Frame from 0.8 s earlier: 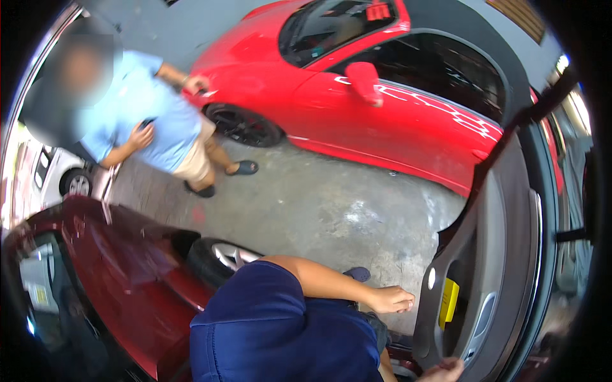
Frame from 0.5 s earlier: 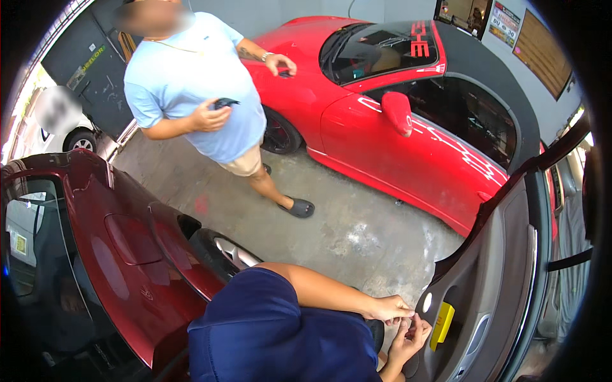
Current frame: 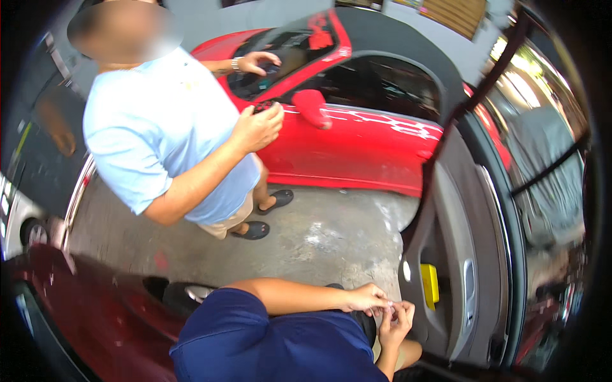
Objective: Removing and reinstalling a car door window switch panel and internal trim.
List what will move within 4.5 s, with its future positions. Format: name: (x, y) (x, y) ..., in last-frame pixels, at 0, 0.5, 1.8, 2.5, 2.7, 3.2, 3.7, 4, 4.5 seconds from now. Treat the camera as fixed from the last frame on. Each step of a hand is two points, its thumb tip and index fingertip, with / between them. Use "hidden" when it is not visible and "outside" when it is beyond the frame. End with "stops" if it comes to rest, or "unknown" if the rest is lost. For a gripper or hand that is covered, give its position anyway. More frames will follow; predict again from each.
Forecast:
small metal screw: (390, 305) (371, 290) (406, 306) hidden hidden hidden hidden hidden hidden
left hand: (391, 302)/(388, 308) (374, 285)/(375, 285) (404, 297)/(409, 299) (382, 296)/(380, 294) (317, 281)/(312, 276) (308, 324)/(303, 323) (308, 318)/(302, 320) (310, 307)/(310, 301) (389, 294)/(388, 290)
right hand: (389, 307)/(392, 304) (450, 278)/(464, 276) (404, 316)/(418, 309) (412, 368)/(412, 365) outside outside outside outside outside

